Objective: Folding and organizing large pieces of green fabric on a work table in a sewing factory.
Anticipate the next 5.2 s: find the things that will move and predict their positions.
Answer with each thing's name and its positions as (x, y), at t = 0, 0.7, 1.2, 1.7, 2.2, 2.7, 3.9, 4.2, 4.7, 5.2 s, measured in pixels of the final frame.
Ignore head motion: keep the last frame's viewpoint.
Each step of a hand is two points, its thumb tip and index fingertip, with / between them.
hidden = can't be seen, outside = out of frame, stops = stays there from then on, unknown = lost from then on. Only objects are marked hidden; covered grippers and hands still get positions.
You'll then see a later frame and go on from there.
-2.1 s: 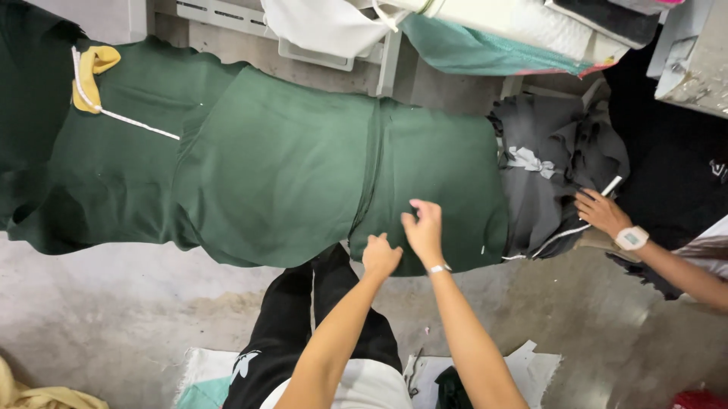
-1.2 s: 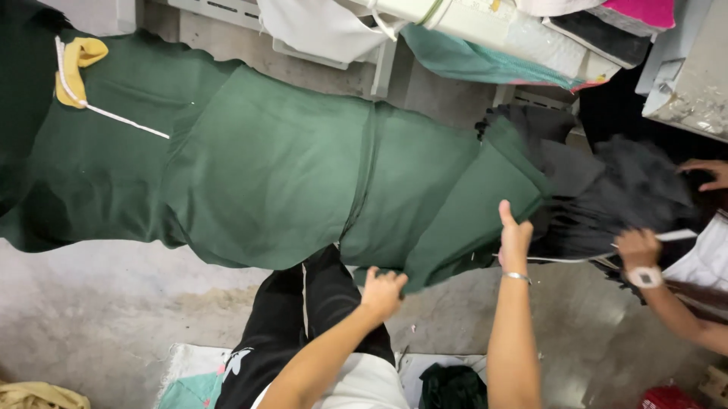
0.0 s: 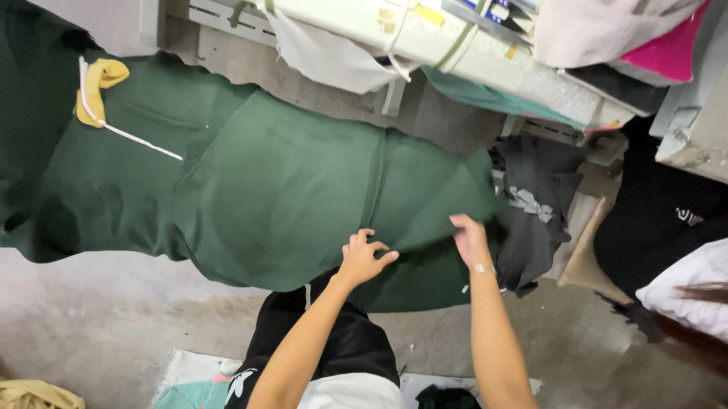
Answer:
stack of dark green fabric pieces: (438, 216) (433, 205) (429, 201) (438, 199) (459, 216) (502, 274) (475, 241) (465, 230) (455, 221) (446, 233)
left hand: (394, 254)/(385, 245) (404, 174)/(407, 132) (405, 167)/(403, 136) (437, 166)/(419, 151) (449, 203)/(440, 194) (418, 355)/(416, 303) (467, 271)/(464, 219) (464, 232)/(449, 200) (465, 204)/(440, 195) (434, 236)/(439, 205)
right hand: (445, 213)/(451, 198) (436, 217)/(447, 199) (433, 210)/(444, 195) (427, 203)/(431, 211) (457, 206)/(466, 207) (533, 301)/(555, 292) (487, 238)/(494, 238) (499, 225)/(483, 216) (508, 220)/(466, 199) (462, 222)/(462, 170)

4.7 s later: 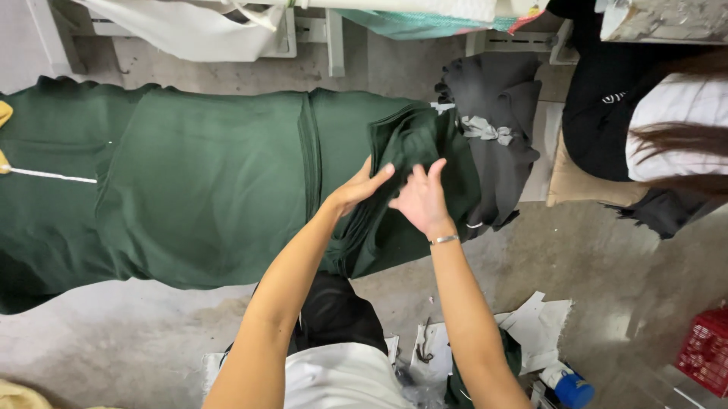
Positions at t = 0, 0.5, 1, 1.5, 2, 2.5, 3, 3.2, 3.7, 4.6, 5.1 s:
stack of dark green fabric pieces: (392, 176) (393, 191) (442, 269) (494, 369) (329, 207) (318, 192) (313, 192) (317, 199) (313, 200) (317, 252) (256, 312)
smaller stack of dark green fabric pieces: hidden hidden hidden hidden hidden hidden hidden hidden hidden (316, 146) (352, 261)
left hand: (395, 156)/(380, 152) (386, 195)/(385, 163) (357, 310)/(362, 270) (339, 290)/(349, 270) (244, 260)/(256, 244) (319, 264)/(328, 271) (292, 269)/(320, 253) (292, 274)/(321, 257) (282, 277)/(314, 261) (367, 309)/(356, 281) (279, 376)/(263, 365)
right hand: (445, 161)/(401, 149) (406, 175)/(388, 120) (471, 312)/(448, 300) outside/(584, 400) (416, 288)/(406, 281) (406, 288)/(392, 266) (330, 275)/(332, 258) (300, 267)/(316, 247) (342, 276)/(327, 242) (430, 156)/(436, 108) (388, 261)/(372, 258)

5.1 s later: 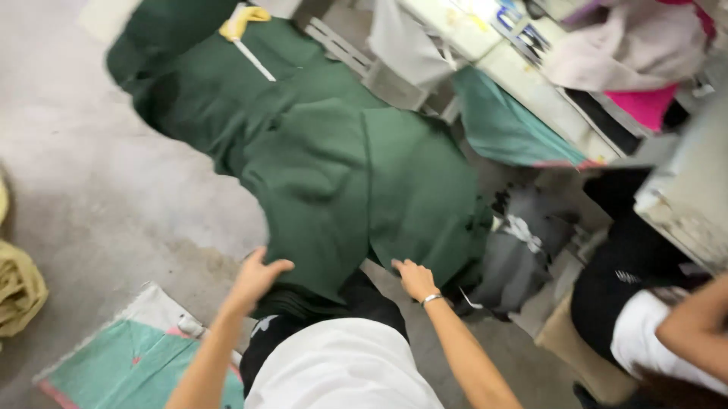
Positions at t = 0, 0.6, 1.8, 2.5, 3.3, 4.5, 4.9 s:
stack of dark green fabric pieces: (313, 210) (316, 196) (339, 140) (277, 105) (243, 142) outside outside
left hand: (292, 263)/(280, 255) (308, 289)/(298, 264) (342, 142)/(351, 149) (248, 40)/(261, 47) outside outside (284, 153)/(290, 156)
right hand: (401, 268)/(391, 259) (310, 280)/(310, 247) (442, 176)/(515, 138) (370, 149)/(357, 139) (382, 162)/(363, 124) (329, 101)/(341, 78) (343, 228)/(352, 221)

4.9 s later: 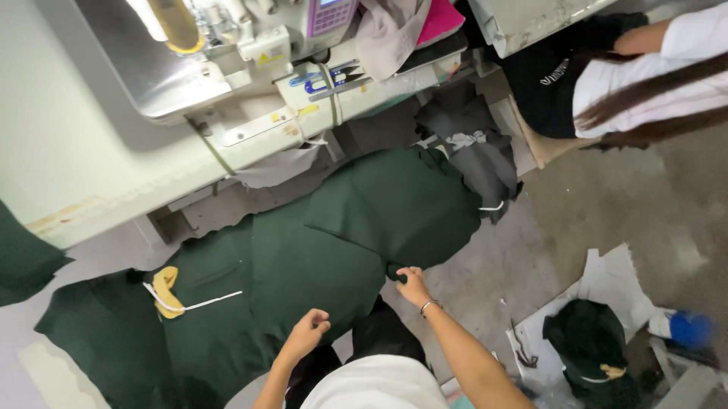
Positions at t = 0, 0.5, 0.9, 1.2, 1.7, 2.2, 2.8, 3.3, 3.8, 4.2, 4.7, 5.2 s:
smaller stack of dark green fabric pieces: (398, 210) (404, 204) (411, 218) (413, 267) (445, 208) (468, 194) (484, 209) (399, 207) (408, 211) (419, 220) (406, 221) (425, 218)
left hand: (325, 321)/(327, 315) (350, 203)/(339, 220) (380, 243)/(369, 239) (345, 252)/(335, 246) (450, 134)/(443, 146) (455, 125)/(442, 132) (440, 299)/(441, 307) (383, 259)/(380, 263) (434, 160)/(431, 160) (403, 155)/(408, 157) (418, 163)/(419, 167) (415, 174)/(427, 169)
right hand: (396, 287)/(392, 275) (401, 274)/(406, 238) (457, 275)/(456, 253) (504, 291)/(490, 273) (493, 233)/(491, 237) (529, 228)/(538, 229) (467, 131)/(478, 109) (444, 206)/(452, 192) (443, 234)/(447, 227) (470, 256)/(476, 250) (468, 231)/(470, 231) (463, 256)/(463, 248)

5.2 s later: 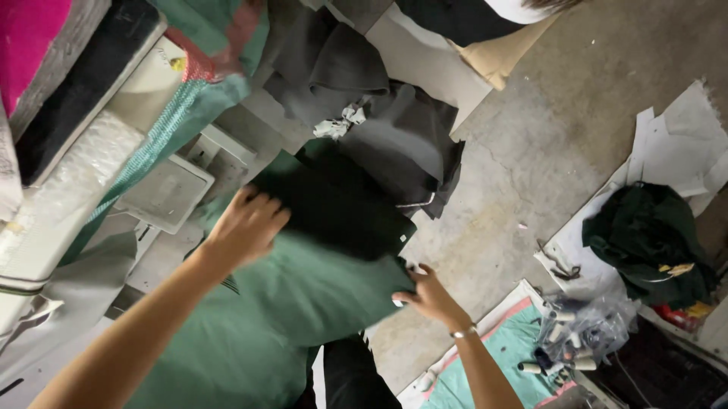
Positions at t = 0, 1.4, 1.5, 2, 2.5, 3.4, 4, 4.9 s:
smaller stack of dark green fabric pieces: (313, 278) (297, 257) (298, 256) (304, 239) (287, 243) (284, 240) outside outside
left hand: (268, 231)/(280, 218) (278, 241)/(277, 222) (281, 244)/(280, 226) (263, 189)/(264, 171) (255, 244)/(252, 217) (244, 253)/(236, 242) outside unknown
right hand: (392, 295)/(394, 275) (304, 229)/(288, 216) (295, 233)/(286, 217) (282, 183)/(285, 174) (287, 228)/(282, 205) (313, 237)/(298, 218) outside outside

